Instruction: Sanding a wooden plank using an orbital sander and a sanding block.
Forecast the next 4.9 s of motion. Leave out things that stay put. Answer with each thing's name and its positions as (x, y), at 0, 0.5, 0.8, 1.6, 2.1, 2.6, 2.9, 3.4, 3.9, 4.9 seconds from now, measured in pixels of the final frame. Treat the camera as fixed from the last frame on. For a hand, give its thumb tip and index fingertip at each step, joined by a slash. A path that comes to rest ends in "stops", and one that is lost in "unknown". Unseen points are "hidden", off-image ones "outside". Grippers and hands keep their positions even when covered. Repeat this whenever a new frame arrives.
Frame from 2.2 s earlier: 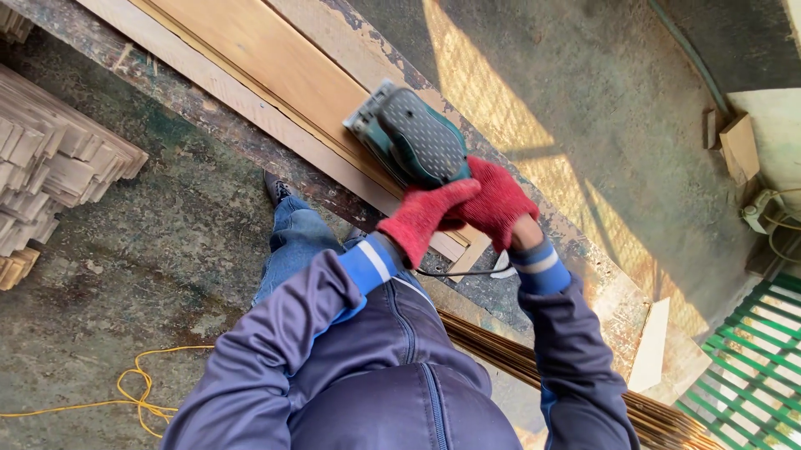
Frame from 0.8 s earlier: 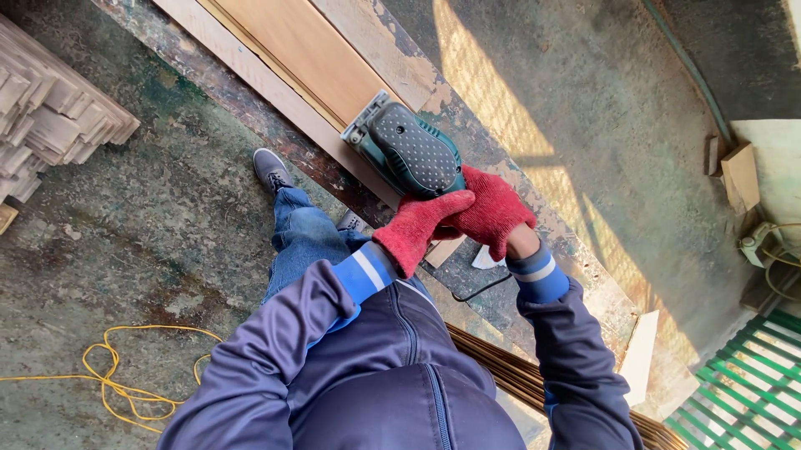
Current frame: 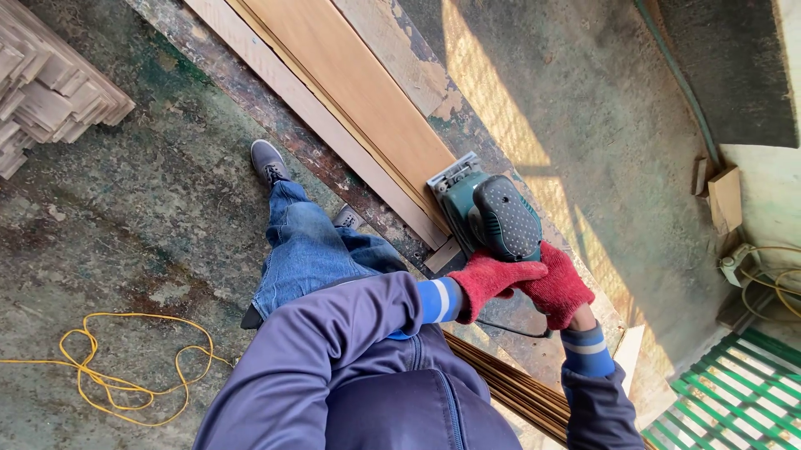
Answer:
teal orbital sander: (491, 217) (424, 156) (405, 135) (499, 240) (457, 201) (375, 140) (323, 92) (281, 4) (365, 106) (532, 281)
left hand: (545, 271)/(528, 260) (477, 210)/(470, 204) (465, 188)/(451, 184) (552, 294)/(536, 290) (509, 254)/(494, 255) (437, 198)/(430, 186) (387, 147)/(385, 147) (349, 86)/(353, 82) (425, 165)/(421, 167) (555, 348)/(539, 327)
right hand: (513, 266)/(517, 262) (451, 209)/(455, 202) (425, 194)/(437, 181) (513, 294)/(521, 283) (479, 255)/(485, 248) (406, 197)/(415, 188) (370, 161)/(382, 158) (346, 100)/(359, 104) (404, 176)/(413, 176) (528, 332)/(527, 336)

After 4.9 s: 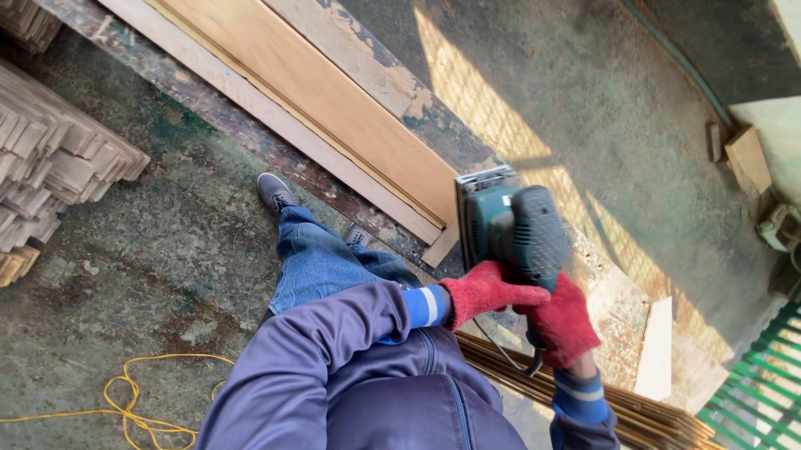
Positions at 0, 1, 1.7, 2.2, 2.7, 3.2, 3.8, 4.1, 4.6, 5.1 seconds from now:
teal orbital sander: (513, 238) (605, 152) stops
small white sanding block: (485, 252) (485, 252) (494, 196) (427, 137) (445, 163) (443, 162) (439, 134) (402, 107) (370, 98) (452, 179)
left hand: (550, 298)/(536, 285) (346, 164)/(318, 129) (208, 4)/outside outside outside outside outside outside stops
right hand: (521, 287)/(522, 293) (560, 318)/(626, 336) (476, 199)/(488, 185) (394, 135)/(403, 122) (416, 162)/(434, 148) (412, 155)/(434, 144) (406, 128)/(424, 117) (378, 118)/(383, 95) (350, 107)/(362, 85) (428, 177)/(448, 164)

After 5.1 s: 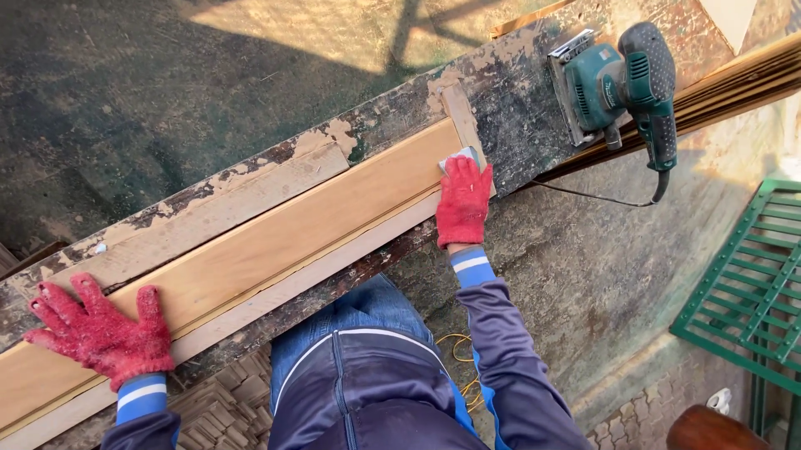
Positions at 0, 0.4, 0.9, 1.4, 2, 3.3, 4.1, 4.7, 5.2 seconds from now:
small white sanding block: (459, 164) (460, 166) (421, 194) (474, 168) (327, 238) (295, 215) (445, 144) (403, 183) (368, 210)
right hand: (440, 182)/(445, 161) (439, 182)/(449, 165) (415, 202)/(419, 184) (449, 183)/(482, 169) (336, 251)/(326, 239) (291, 241)/(281, 226) (419, 165)/(425, 142) (393, 207)/(395, 187) (371, 221)/(370, 203)

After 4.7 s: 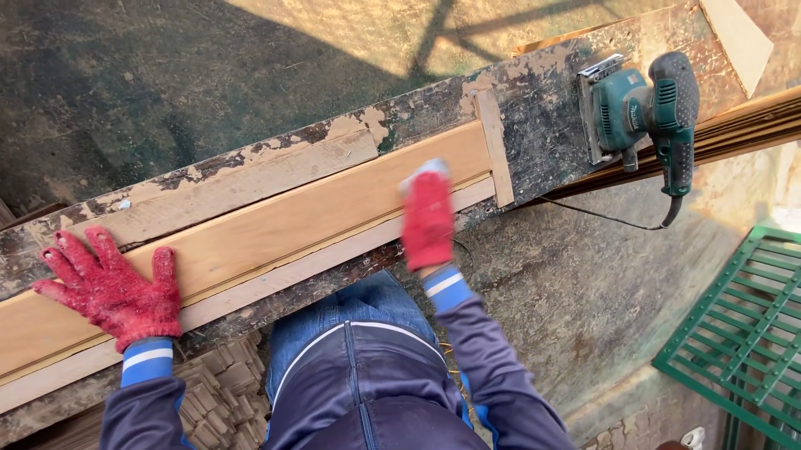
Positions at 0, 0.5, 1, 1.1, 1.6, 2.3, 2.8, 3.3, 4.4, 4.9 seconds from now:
small white sanding block: (425, 176) (388, 198) (412, 195) (471, 167) (208, 228) (91, 259) (340, 223) (193, 244) (242, 238) (338, 229)
left hand: (167, 250)/(91, 228) (166, 249)/(91, 227) (170, 247)/(97, 226) (173, 246)/(100, 225) (186, 220)/(115, 190) (50, 240)/outside (50, 243)/outside (47, 245)/outside (43, 245)/outside (39, 242)/outside
right hand: (412, 198)/(418, 179) (389, 209)/(392, 191) (403, 211)/(406, 194) (448, 182)/(448, 173) (215, 258)/(194, 237) (124, 303)/(80, 272) (347, 273)/(325, 233) (221, 304)/(183, 254) (245, 270)/(213, 219) (334, 258)/(304, 224)

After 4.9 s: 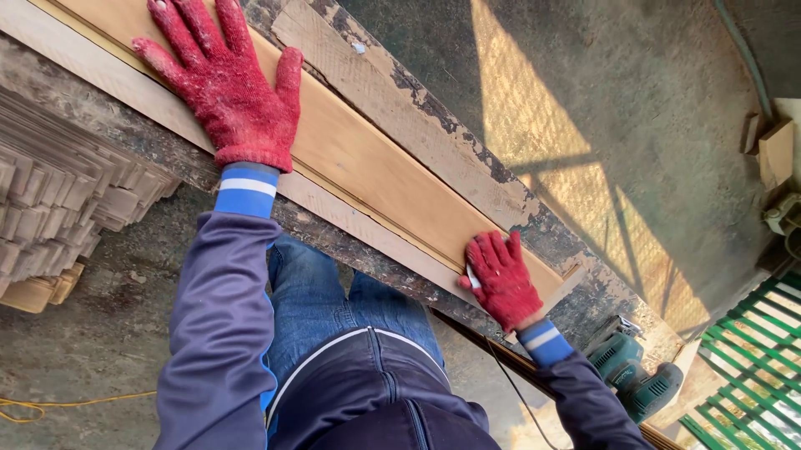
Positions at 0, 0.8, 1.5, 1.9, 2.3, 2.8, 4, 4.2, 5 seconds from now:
small white sanding block: (483, 264) (422, 222) (340, 168) (540, 287) (439, 209) (422, 192) (450, 217) (523, 289) (471, 258)
left hand: (298, 49)/outside (301, 54)/outside (297, 51)/outside (351, 72)/(297, 10) (413, 112)/(387, 51) (414, 113)/(385, 51) (426, 115)/(401, 51) stops
right hand: (451, 274)/(461, 235) (393, 232)/(409, 187) (317, 193)/(325, 139) (510, 283)/(538, 256) (415, 225)/(432, 182) (397, 207)/(420, 163) (426, 233)/(450, 196) (494, 290)/(516, 263) (454, 266)/(467, 235)

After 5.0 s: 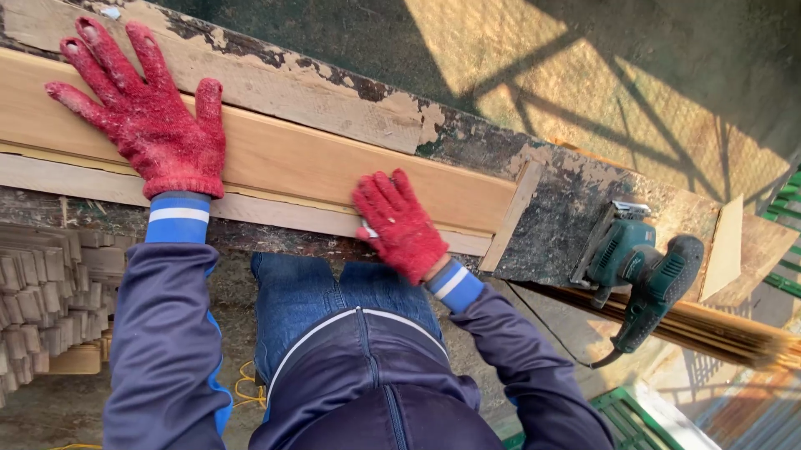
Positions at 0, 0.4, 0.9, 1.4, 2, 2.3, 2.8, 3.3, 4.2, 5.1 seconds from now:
small white sanding block: (377, 217) (364, 211) (429, 218) (553, 253) (426, 233) (387, 226) (516, 230) (350, 184) (456, 218) (480, 230)
left hand: (217, 81)/(134, 21) (220, 82)/(135, 21) (222, 83)/(127, 23) (232, 86)/(147, 23) (252, 114)/(178, 49) (252, 112)/(179, 48) (257, 111)/(186, 51) (250, 111)/(180, 47) (263, 118)/(191, 61) (259, 121)/(186, 65)
right hand: (363, 232)/(360, 194) (347, 220)/(352, 180) (407, 219)/(421, 188) (529, 248)/(539, 225) (403, 238)/(399, 208) (374, 236)/(374, 206) (486, 244)/(498, 220) (325, 199)/(332, 154) (445, 217)/(461, 191) (454, 227)/(466, 204)

